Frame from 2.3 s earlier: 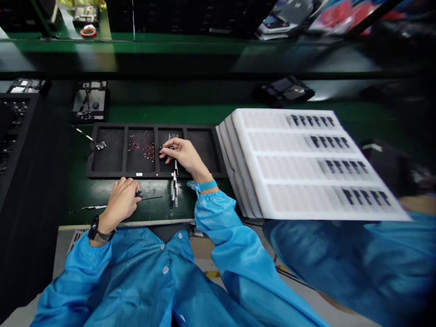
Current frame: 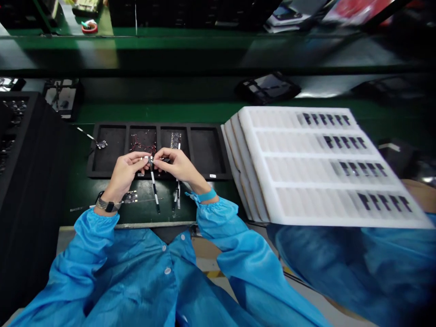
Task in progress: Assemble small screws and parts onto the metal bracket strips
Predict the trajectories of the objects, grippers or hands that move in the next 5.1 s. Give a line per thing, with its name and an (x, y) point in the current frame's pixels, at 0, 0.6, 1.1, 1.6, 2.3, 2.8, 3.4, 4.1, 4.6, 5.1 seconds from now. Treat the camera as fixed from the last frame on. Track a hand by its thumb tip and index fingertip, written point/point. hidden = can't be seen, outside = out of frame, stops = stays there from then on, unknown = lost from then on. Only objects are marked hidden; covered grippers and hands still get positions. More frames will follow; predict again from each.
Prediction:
small circuit board with black-and-white flex strip: (150, 161) (150, 161) (150, 162) (152, 165) (150, 160) (90, 148) (66, 163) (73, 155) (118, 146) (136, 152)
left hand: (151, 160)/(151, 156) (151, 160)/(151, 157) (151, 162)/(151, 159) (154, 164)/(154, 161) (152, 162)/(150, 159) (96, 153)/(90, 145) (73, 164)/(66, 159) (81, 158)/(74, 152) (124, 144)/(116, 141) (141, 148)/(134, 147)
right hand: (150, 162)/(154, 163) (151, 161)/(154, 163) (151, 162)/(154, 164) (151, 165)/(155, 167) (152, 159)/(156, 162) (154, 149)/(154, 148) (134, 149)/(133, 150) (136, 141)/(135, 143) (139, 150)/(142, 153) (141, 156)/(144, 158)

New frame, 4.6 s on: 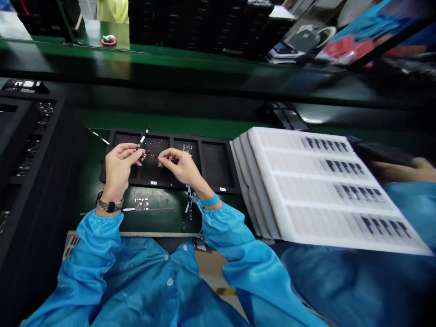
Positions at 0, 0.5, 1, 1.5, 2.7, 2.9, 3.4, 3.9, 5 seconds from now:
small circuit board with black-and-white flex strip: (141, 153) (153, 162) (156, 163) (156, 165) (134, 139) (134, 109) (271, 90) (219, 117) (219, 117)
left hand: (145, 151)/(136, 147) (160, 157)/(151, 154) (161, 158)/(152, 156) (159, 159)/(151, 157) (147, 136)/(143, 128) (157, 101)/(160, 88) (275, 93)/(283, 93) (262, 84)/(265, 83) (148, 204)/(152, 199)
right hand: (157, 158)/(158, 160) (159, 164)/(161, 166) (160, 164)/(161, 167) (159, 163)/(161, 167) (183, 152)/(180, 144) (194, 144)/(191, 140) (225, 132)/(216, 137) (226, 130)/(219, 136) (181, 152)/(180, 157)

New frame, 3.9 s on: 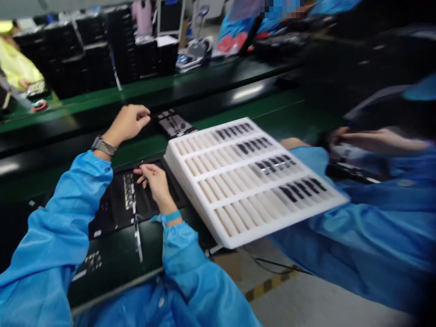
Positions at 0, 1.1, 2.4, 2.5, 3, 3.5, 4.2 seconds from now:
small circuit board with black-and-white flex strip: (93, 259) (100, 258) (81, 219) (88, 219) (96, 219) (94, 221) (54, 218)
left hand: (147, 123)/(150, 121) (105, 262)/(107, 254) (84, 216)/(87, 209) (89, 214)/(92, 209) (98, 215)/(100, 213) (98, 216)/(99, 215) (54, 214)/(53, 213)
right hand: (139, 165)/(141, 169) (105, 203)/(113, 204) (91, 224)/(97, 225) (91, 221)/(98, 223) (97, 221)/(103, 224) (91, 224)/(102, 223) (105, 207)/(107, 206)

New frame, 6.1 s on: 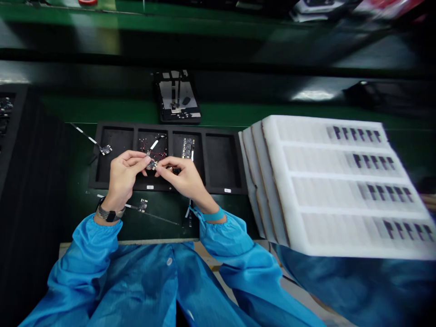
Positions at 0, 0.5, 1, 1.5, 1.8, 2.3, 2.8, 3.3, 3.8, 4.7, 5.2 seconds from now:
small circuit board with black-and-white flex strip: (151, 163) (153, 166) (152, 167) (131, 155) (60, 139) (98, 151) stops
small circuit board with flex strip and thin wire: (143, 205) (143, 205) (143, 205) (143, 205) (143, 205) (143, 205) (143, 205) (139, 207) (137, 204) (158, 168) (165, 170)
left hand: (155, 159)/(146, 157) (157, 161)/(148, 160) (158, 162)/(148, 161) (139, 154)/(138, 150) (89, 149)/(80, 134) (108, 160)/(103, 146) (122, 183)/(123, 180) (140, 208)/(141, 206) (137, 203)/(137, 204) (162, 165)/(156, 158) (169, 169)/(163, 163)
right hand: (155, 168)/(155, 173) (157, 170)/(158, 175) (154, 169)/(156, 172) (162, 163)/(158, 159) (170, 166)/(158, 157) (168, 167)/(159, 163) (168, 167)/(161, 159) (172, 230)/(155, 229) (169, 223)/(148, 215) (183, 186)/(183, 191) (167, 174)/(171, 178)

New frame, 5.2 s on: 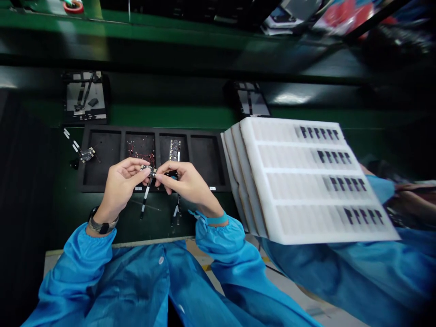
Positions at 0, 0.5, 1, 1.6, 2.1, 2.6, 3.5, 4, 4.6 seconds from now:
small circuit board with black-and-white flex strip: (87, 154) (87, 154) (87, 154) (87, 154) (87, 154) (83, 151) (79, 148) (75, 153) (60, 120)
small circuit board with flex strip and thin wire: (151, 172) (151, 174) (149, 176) (142, 170) (84, 143) (76, 144) (65, 148) (29, 146) (21, 145)
left hand: (153, 170)/(149, 165) (155, 172)/(149, 168) (155, 174)/(149, 170) (143, 169)/(141, 167) (82, 139)/(78, 137) (76, 145)/(69, 146) (65, 147)/(59, 149) (17, 147)/(13, 151) (16, 145)/(7, 149)
right hand: (152, 175)/(157, 179) (150, 178)/(155, 182) (150, 180)/(154, 181) (144, 171)/(147, 177) (160, 158)/(161, 166) (160, 158)/(161, 167) (76, 135)/(70, 131) (77, 152)/(72, 150) (74, 133)/(73, 127)

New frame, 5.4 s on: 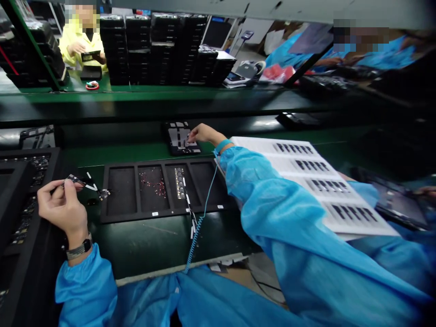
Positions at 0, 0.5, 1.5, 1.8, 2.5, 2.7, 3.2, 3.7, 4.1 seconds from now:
small circuit board with black-and-white flex strip: (187, 143) (180, 146) (148, 156) stops
small circuit board with flex strip and thin wire: (73, 181) (74, 179) (121, 193) (116, 187) (90, 184) (93, 182) (102, 184) stops
left hand: (70, 180)/(62, 184) (74, 179)/(63, 182) (126, 189)/(121, 183) (118, 184)/(120, 174) (94, 182)/(87, 177) (95, 181)/(87, 177) (104, 182)/(97, 176) stops
right hand: (186, 144)/(189, 140) (184, 147)/(184, 144) (159, 181)/(156, 184) (156, 175)/(153, 175) (154, 171)/(153, 171) (155, 172)/(153, 173) (157, 174)/(153, 174) stops

